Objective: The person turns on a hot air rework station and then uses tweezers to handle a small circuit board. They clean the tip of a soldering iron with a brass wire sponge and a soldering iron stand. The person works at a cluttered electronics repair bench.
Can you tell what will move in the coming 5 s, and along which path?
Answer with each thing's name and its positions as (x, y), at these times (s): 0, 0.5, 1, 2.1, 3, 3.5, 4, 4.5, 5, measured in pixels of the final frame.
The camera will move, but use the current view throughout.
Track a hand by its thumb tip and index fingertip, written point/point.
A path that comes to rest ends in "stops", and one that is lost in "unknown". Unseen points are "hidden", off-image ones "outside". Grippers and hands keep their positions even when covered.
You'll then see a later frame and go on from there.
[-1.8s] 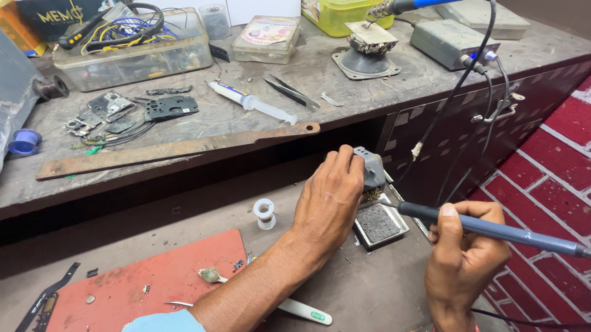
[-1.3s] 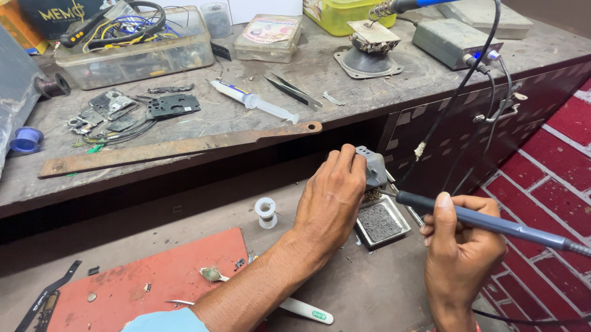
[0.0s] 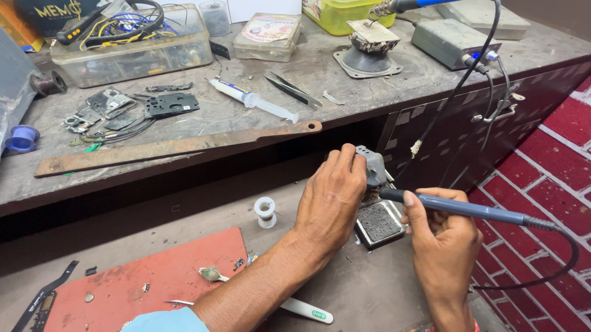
blue-grey soldering iron: (452, 207) (458, 209) (461, 212) (471, 216) (475, 215) (456, 212) (465, 222) (477, 221) (476, 221)
left hand: (346, 188)/(356, 169) (344, 189)/(357, 168) (343, 190)/(356, 168) (342, 190)/(355, 168) (352, 195)/(358, 167) (355, 201)/(359, 167) (351, 198)/(354, 170) (362, 204)/(359, 200) (362, 198)/(355, 197)
right hand: (409, 196)/(418, 195) (415, 197)/(413, 195) (414, 196)/(414, 195) (425, 197)/(425, 195) (431, 195)/(430, 203) (415, 195)/(413, 196) (424, 199)/(420, 204) (432, 196)/(433, 204) (433, 196)/(431, 204)

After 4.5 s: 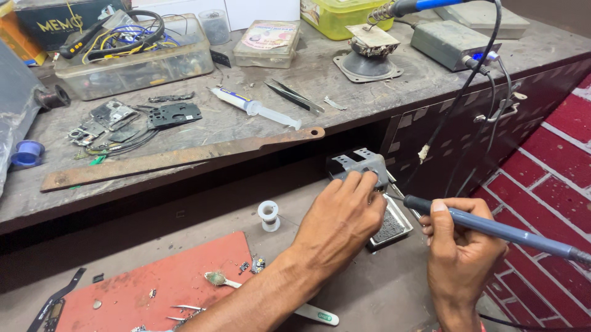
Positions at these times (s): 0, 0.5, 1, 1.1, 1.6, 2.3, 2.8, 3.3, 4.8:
blue-grey soldering iron: (482, 225) (481, 225) (471, 223) (471, 223) (469, 220) (467, 219) (480, 224) stops
left hand: (366, 210)/(362, 207) (365, 203)/(358, 203) (363, 206)/(368, 202) (356, 210)/(368, 206) (370, 216)/(372, 209) (359, 219)/(361, 210) (356, 208)/(369, 196) (373, 203)/(369, 200) (357, 222)/(365, 217)
right hand: (436, 201)/(437, 209) (437, 200)/(435, 209) (429, 199)/(429, 202) (429, 199)/(428, 202) (428, 199)/(428, 203) (427, 199)/(427, 202) (438, 199)/(437, 206) (444, 204)/(442, 210) (445, 201)/(443, 210)

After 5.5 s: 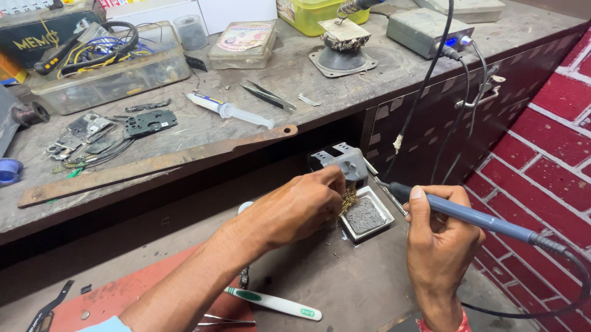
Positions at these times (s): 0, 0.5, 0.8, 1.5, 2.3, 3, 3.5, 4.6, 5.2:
blue-grey soldering iron: (457, 211) (457, 211) (451, 209) (444, 208) stops
left hand: (331, 219)/(330, 216) (345, 203)/(346, 194) (335, 206)/(342, 192) (336, 208)/(341, 204) (307, 229)/(321, 226) (342, 208)/(344, 193) (344, 203)/(345, 197) (332, 230)/(347, 222) (335, 208)/(339, 199)
right hand: (417, 189)/(417, 198) (415, 188)/(416, 197) (412, 189)/(412, 196) (403, 188)/(404, 194) stops

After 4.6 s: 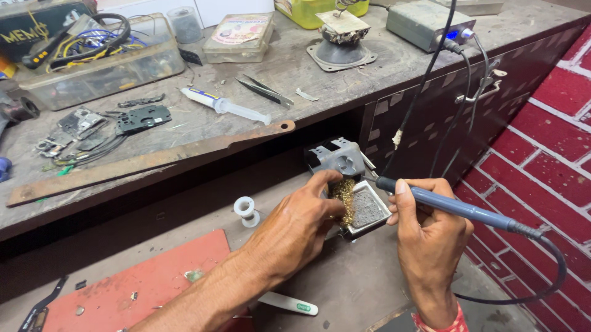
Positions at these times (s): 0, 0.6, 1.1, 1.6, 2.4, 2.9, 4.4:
brass wire sponge: (343, 197) (351, 196) (355, 196) (360, 194) (355, 198) (344, 204) (365, 200)
left hand: (328, 227)/(343, 218) (331, 205)/(335, 196) (337, 195)/(334, 192) (339, 193)/(334, 188) (330, 206)/(336, 197) (313, 234)/(326, 216) (340, 197)/(339, 193)

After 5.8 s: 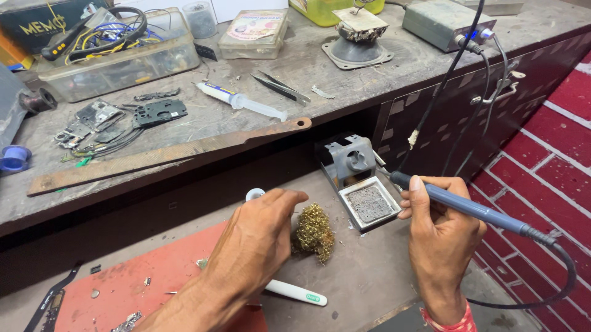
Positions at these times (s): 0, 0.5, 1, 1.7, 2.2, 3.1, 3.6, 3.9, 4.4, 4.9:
blue-grey soldering iron: (452, 200) (451, 201) (451, 201) (454, 201) (455, 203) (455, 201) (466, 204) (476, 207) stops
brass wire sponge: (314, 231) (322, 236) (336, 233) (330, 201) (322, 213) (278, 267) stops
left hand: (285, 215)/(303, 197) (324, 263)/(326, 204) (324, 251)/(345, 203) (313, 230)/(341, 209) (309, 239)/(319, 227) (330, 178)/(326, 149) (364, 165)/(384, 131) (360, 164)/(382, 137) (355, 157)/(369, 150) (356, 156)/(362, 156)
right hand: (414, 178)/(414, 185) (413, 180)/(413, 186) (412, 180)/(412, 187) (414, 178)/(414, 185) (415, 177)/(416, 182) (415, 178)/(415, 184) (426, 181)/(426, 191) (437, 180)/(435, 192) stops

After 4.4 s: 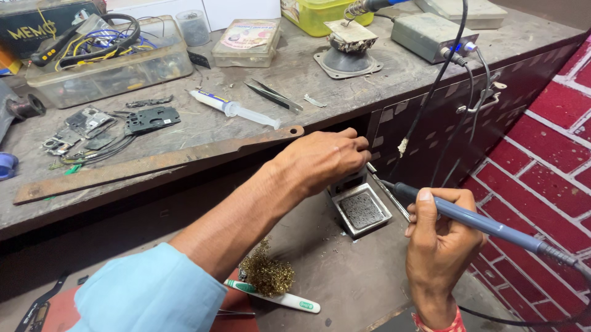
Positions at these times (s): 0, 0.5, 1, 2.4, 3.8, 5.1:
left hand: (347, 165)/(361, 159) (348, 164)/(354, 164) (349, 159)/(348, 160) (319, 167)/(321, 168) (352, 236)/(345, 234) (368, 244)/(365, 226)

